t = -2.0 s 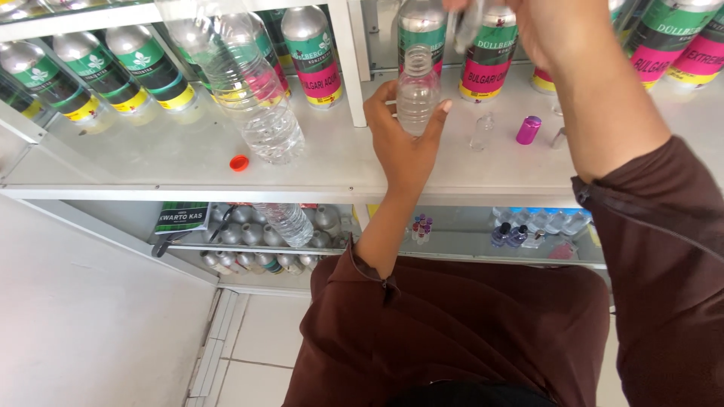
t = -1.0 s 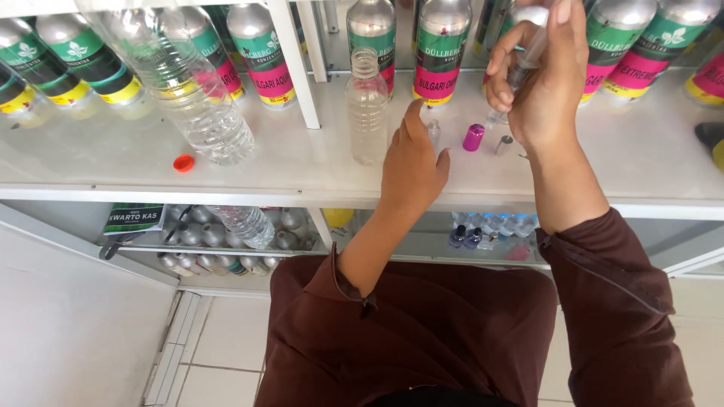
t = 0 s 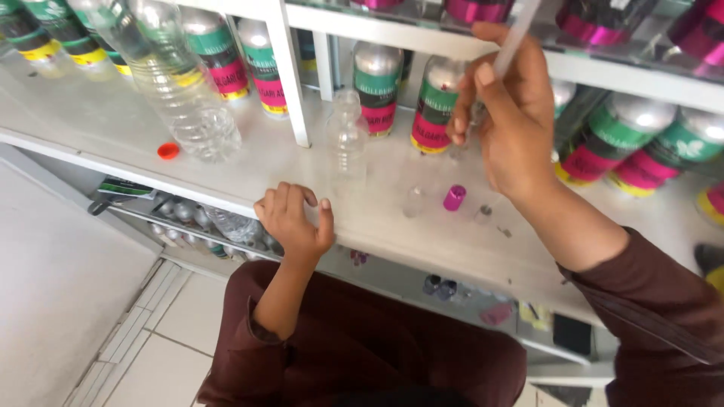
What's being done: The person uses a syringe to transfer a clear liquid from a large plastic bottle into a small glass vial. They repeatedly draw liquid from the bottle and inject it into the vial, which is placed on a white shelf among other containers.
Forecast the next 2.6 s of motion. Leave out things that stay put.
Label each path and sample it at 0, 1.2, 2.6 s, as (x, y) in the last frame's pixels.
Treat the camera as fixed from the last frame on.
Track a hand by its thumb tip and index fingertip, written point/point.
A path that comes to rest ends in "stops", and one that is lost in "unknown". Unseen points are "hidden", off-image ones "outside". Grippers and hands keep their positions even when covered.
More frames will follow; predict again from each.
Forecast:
clear plastic syringe: (489, 88) (483, 96) (457, 129)
left hand: (327, 197)/(314, 200) (316, 247)/(305, 236) (247, 365)/(194, 376)
right hand: (487, 67)/(486, 39) (495, 73)/(495, 40) (468, 85)/(500, 46)

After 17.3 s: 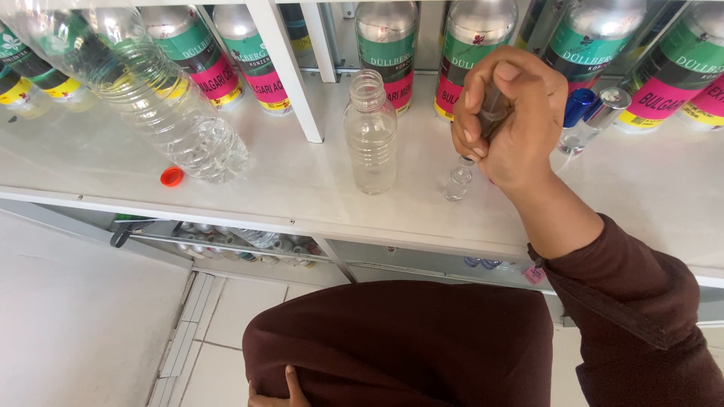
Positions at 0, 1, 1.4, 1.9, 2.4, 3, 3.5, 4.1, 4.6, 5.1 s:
clear plastic syringe: (492, 109) (497, 105) (498, 102) (495, 82) (468, 36) (389, 13) (382, 29) (368, 85) (377, 97) (379, 95)
right hand: (511, 66)/(480, 112) (522, 57)/(487, 105) (541, 60)/(496, 87) (541, 44)/(501, 59) outside/(489, 27) outside/(417, 2) outside/(408, 18) (371, 35)/(374, 34) (376, 83)/(382, 62) (393, 79)/(385, 64)

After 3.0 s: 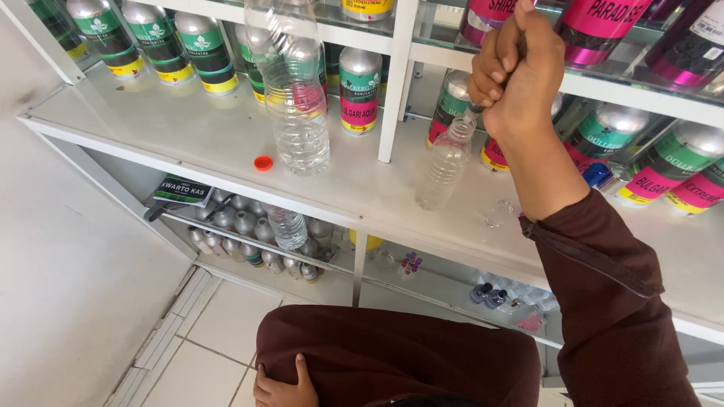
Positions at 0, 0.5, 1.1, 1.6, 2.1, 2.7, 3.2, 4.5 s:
clear plastic syringe: (500, 70) (492, 78) (463, 115) (460, 126) (462, 125) (453, 119) (458, 119) (469, 109)
left hand: (300, 354)/(259, 369) (293, 350)/(257, 365) (439, 176)/(406, 133) (475, 127)/(451, 104) (476, 121)/(464, 98) (466, 119)/(454, 109) (473, 117)/(454, 113) (477, 120)/(457, 114)
right hand: (529, 2)/(519, 67) (514, 17)/(510, 75) (477, 81)/(476, 82) (464, 116)/(469, 102) (474, 116)/(470, 104) (454, 103)/(468, 97) (459, 99)/(472, 102) (468, 70)/(483, 80)

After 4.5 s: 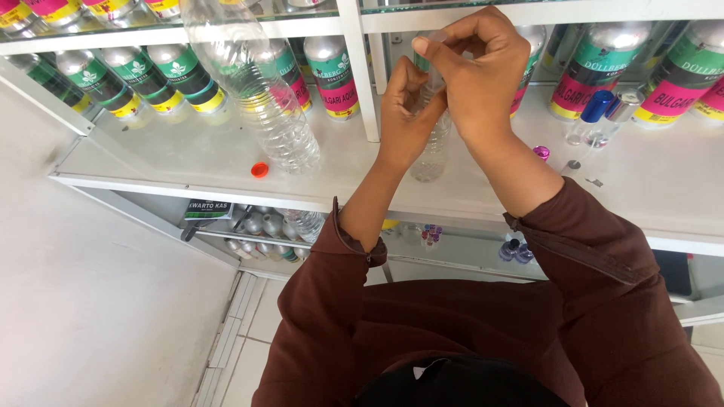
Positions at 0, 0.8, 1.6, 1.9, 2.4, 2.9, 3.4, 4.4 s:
clear plastic syringe: (433, 81) (433, 80) (432, 55) (434, 55) (436, 62) (436, 64) stops
left hand: (447, 90)/(422, 89) (451, 93)/(424, 93) (443, 86)/(447, 79) (446, 90)/(445, 90) stops
right hand: (421, 39)/(439, 47) (421, 19)/(438, 28) outside outside outside/(450, 20) outside/(454, 22) stops

